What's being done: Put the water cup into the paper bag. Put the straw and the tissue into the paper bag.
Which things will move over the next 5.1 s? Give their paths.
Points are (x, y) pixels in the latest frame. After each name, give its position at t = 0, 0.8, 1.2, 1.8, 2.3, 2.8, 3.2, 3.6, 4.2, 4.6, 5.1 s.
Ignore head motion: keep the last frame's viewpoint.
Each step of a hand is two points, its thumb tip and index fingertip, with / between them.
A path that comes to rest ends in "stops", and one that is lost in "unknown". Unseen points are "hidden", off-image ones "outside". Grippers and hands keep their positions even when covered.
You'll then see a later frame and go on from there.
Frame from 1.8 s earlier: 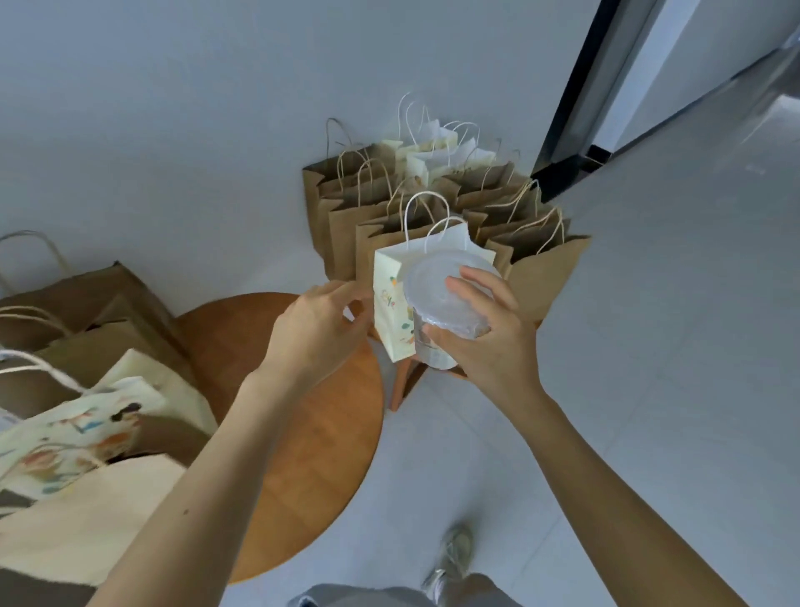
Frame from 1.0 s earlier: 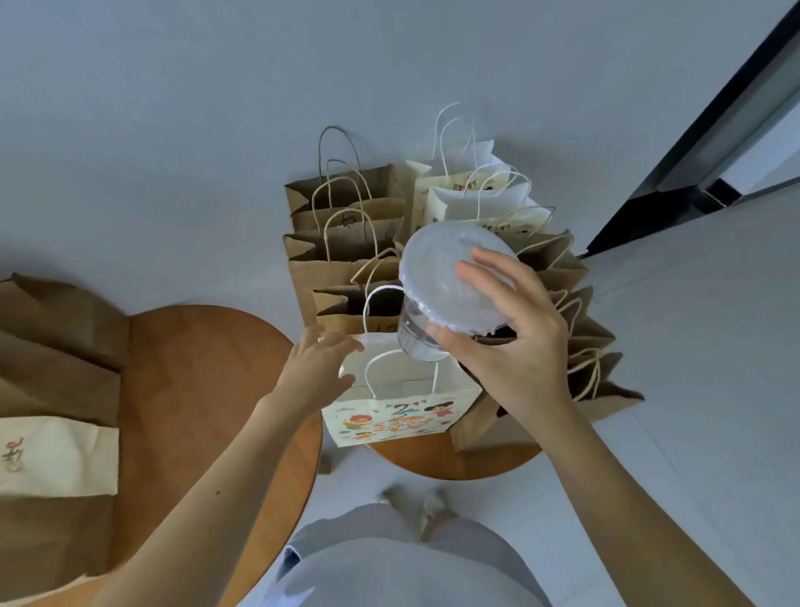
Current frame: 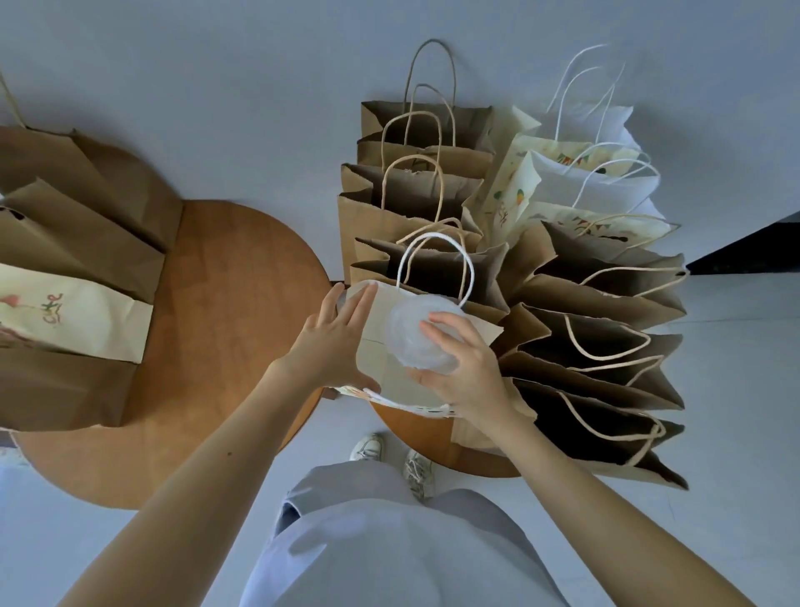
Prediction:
clear lidded water cup: (422, 332) (404, 358) (402, 358) hidden hidden hidden hidden hidden hidden hidden hidden
cream cartoon-print paper bag: (412, 359) (439, 352) (436, 354) (419, 359) (417, 367) stops
left hand: (389, 381)/(378, 282) (385, 403)/(372, 308) (374, 404)/(366, 305) (381, 353)/(382, 298) (408, 520)/(399, 451) outside unknown
right hand: (404, 360)/(420, 317) (401, 383)/(399, 356) (408, 412)/(405, 368) (434, 366)/(429, 362) (480, 475)/(471, 459) outside outside outside unknown

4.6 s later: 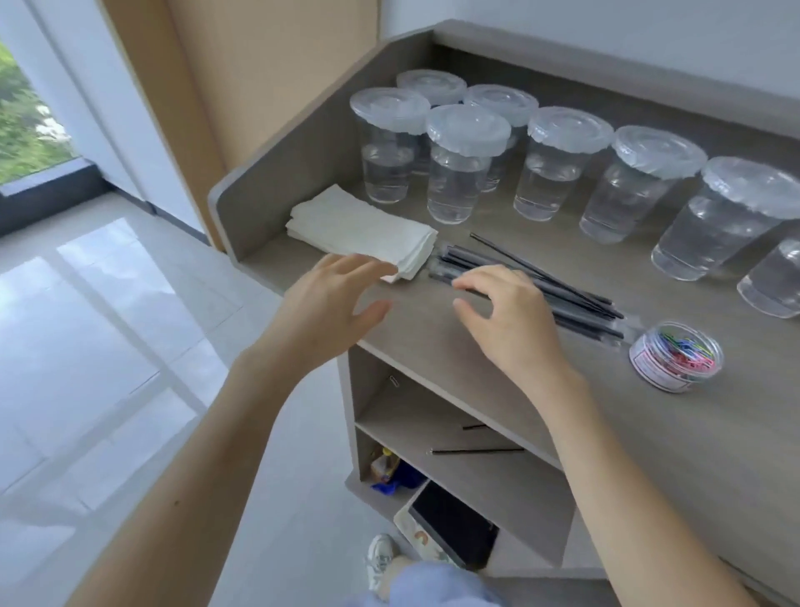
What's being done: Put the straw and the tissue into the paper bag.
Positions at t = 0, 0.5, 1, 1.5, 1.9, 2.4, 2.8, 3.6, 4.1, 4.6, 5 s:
wrapped black straw: hidden (519, 310) (518, 351) (498, 327) (506, 332) (517, 368) (600, 529) hidden hidden hidden outside
wrapped black straw: hidden (522, 306) (524, 351) (507, 328) (518, 333) stops
white tissue: (362, 229) (362, 229) (365, 227) (357, 222) (357, 227) (362, 227) (445, 305) hidden hidden hidden hidden
left hand: (385, 304)/(393, 273) (392, 264)/(393, 251) (380, 259)/(388, 253) (375, 252)/(382, 256) (374, 253)/(383, 258) (372, 235)/(376, 242) (432, 305)/(449, 310) unknown
right hand: (460, 302)/(454, 287) (444, 279)/(444, 268) (435, 286)/(441, 280) (410, 284)/(410, 280) (420, 293)/(422, 294) (434, 291)/(437, 289) (514, 391)/(517, 380) unknown

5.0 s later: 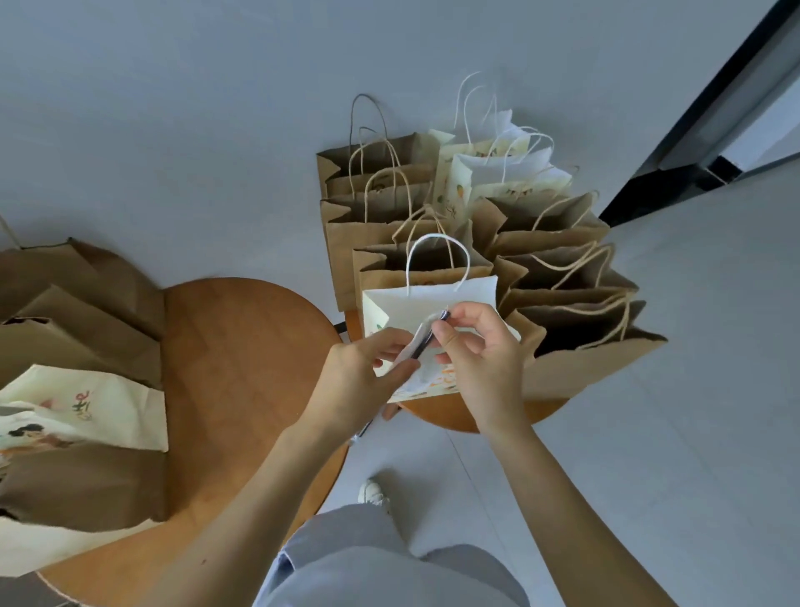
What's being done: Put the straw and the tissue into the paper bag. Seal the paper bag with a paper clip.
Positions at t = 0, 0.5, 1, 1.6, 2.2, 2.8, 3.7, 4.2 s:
cream cartoon-print paper bag: (425, 328) (425, 328) (437, 345) (429, 340) (427, 341) (432, 345) stops
wrapped black straw: (410, 360) (411, 292) (465, 247) (442, 308) hidden hidden hidden hidden
white tissue: (419, 353) (431, 292) (472, 267) (444, 325) hidden hidden hidden hidden
left hand: (414, 361)/(419, 341) (419, 281)/(418, 259) (399, 314)/(399, 295) (427, 351)/(385, 280) (419, 342)/(389, 286) (269, 387)/(244, 368) unknown
right hand: (432, 320)/(443, 309) (427, 253)/(427, 244) (484, 224)/(476, 222) (462, 281)/(457, 272) (459, 294)/(450, 286) (316, 330)/(300, 327) unknown

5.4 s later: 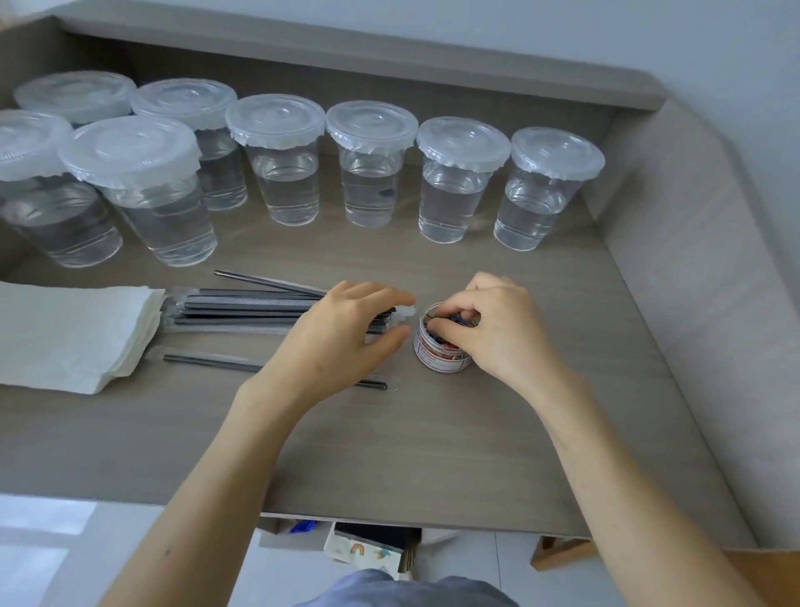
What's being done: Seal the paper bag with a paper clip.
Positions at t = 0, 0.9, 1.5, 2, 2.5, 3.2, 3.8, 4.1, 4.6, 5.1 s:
green paper clip: hidden hidden (466, 304) (542, 397) outside outside outside outside outside outside
left hand: (408, 322)/(413, 299) (402, 322)/(409, 300) (390, 334)/(402, 311) (473, 436)/(484, 400) outside outside outside outside outside outside
right hand: (422, 316)/(425, 312) (430, 317)/(426, 318) (469, 300)/(462, 288) (543, 401)/(539, 385) outside outside outside outside outside outside

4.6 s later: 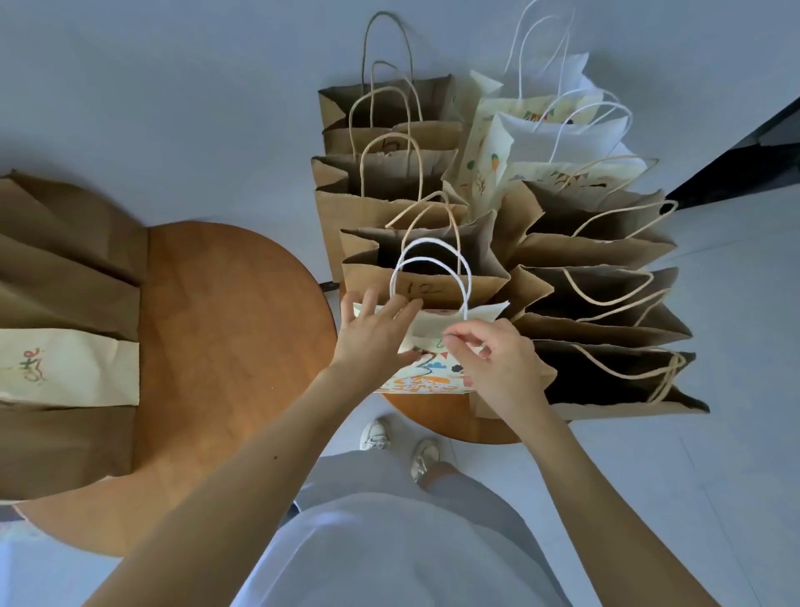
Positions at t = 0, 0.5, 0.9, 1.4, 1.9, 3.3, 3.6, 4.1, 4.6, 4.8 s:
cream cartoon-print paper bag: (428, 350) (430, 356) (425, 355) (424, 355) (425, 355) (329, 429) (224, 516) (157, 498) (180, 304) (172, 242)
green paper clip: (444, 337) (428, 324) (423, 325) (422, 329) hidden (310, 433) (166, 538) (93, 495) (153, 270) (147, 210)
left hand: (422, 344)/(418, 292) (412, 339)/(411, 334) (414, 333)/(413, 334) (411, 337)/(411, 334) (412, 334)/(415, 331) (219, 480)/(221, 480) outside/(67, 603) outside (72, 294)/(67, 288) (69, 228)/(65, 223)
right hand: (444, 334)/(443, 328) (436, 315)/(434, 314) (432, 312)/(432, 311) (431, 325)/(433, 326) (436, 336)/(434, 327) (378, 394)/(377, 378) (245, 481)/(251, 470) (184, 455)/(197, 446) (216, 256)/(230, 252) (214, 197)/(221, 203)

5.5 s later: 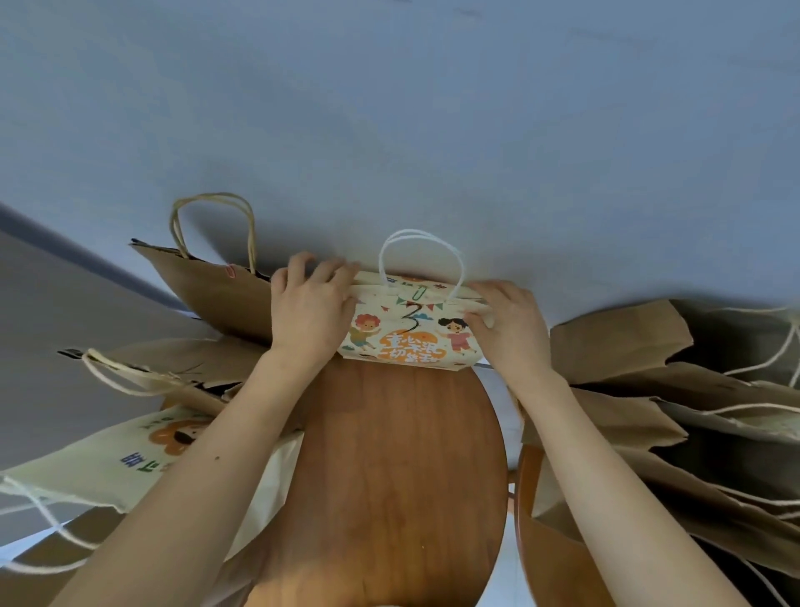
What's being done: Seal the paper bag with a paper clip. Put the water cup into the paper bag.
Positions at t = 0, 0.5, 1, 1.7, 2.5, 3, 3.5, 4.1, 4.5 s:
green paper clip: (420, 293) (425, 328) hidden hidden hidden hidden hidden hidden hidden
left hand: (343, 300)/(346, 272) (329, 379)/(315, 311) unknown
right hand: (472, 311)/(469, 282) (440, 397)/(441, 343) outside unknown

